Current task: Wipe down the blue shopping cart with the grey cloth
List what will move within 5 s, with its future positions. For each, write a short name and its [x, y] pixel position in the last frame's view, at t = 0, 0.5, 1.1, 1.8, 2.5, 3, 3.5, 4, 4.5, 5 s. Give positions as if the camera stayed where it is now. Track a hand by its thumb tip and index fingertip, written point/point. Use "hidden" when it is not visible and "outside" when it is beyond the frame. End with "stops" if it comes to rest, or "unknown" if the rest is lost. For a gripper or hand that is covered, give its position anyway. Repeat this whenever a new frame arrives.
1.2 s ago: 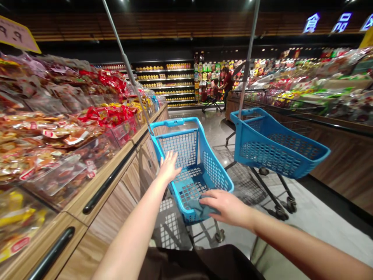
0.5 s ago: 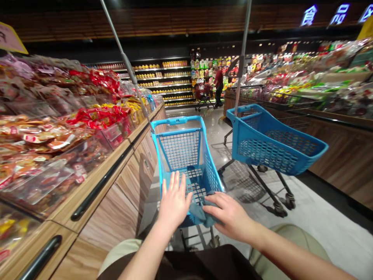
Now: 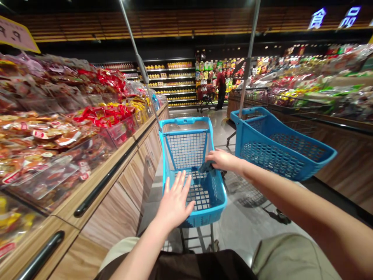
blue shopping cart: [191, 171] [192, 167] [214, 171] [212, 169] [206, 168] stops
grey cloth: [206, 165] [204, 171] [213, 181] [219, 173] [239, 149] [193, 176] [233, 152] [194, 176] [232, 148] [201, 170]
left hand: [191, 201]/[191, 177] [166, 180]/[168, 165] [182, 175]/[177, 160] [183, 170]/[178, 159] [176, 167]/[172, 158] [175, 167]/[171, 159] [178, 167]/[174, 159] [176, 166]/[173, 158] stops
right hand: [214, 166]/[206, 165] [212, 171]/[206, 170] [217, 184]/[210, 178] [218, 173]/[218, 171] [243, 149]/[243, 147] [191, 179]/[192, 177] [234, 151]/[234, 150] [193, 178]/[193, 175] [235, 147]/[236, 147] [200, 173]/[198, 170]

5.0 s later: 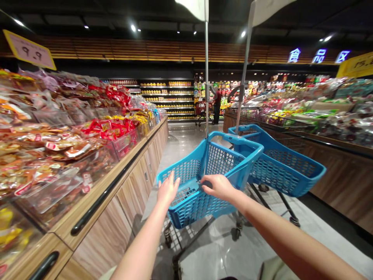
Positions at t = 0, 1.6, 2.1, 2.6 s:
blue shopping cart: [206, 180] [200, 181] [195, 177] [192, 179]
grey cloth: [203, 184] [225, 169] [243, 156] [235, 163]
left hand: [178, 178]/[173, 171] [167, 189]/[165, 174] [179, 170]/[173, 162] [201, 171]/[197, 160]
right hand: [203, 187]/[200, 184] [228, 168]/[228, 168] [249, 155]/[246, 156] [241, 162]/[238, 160]

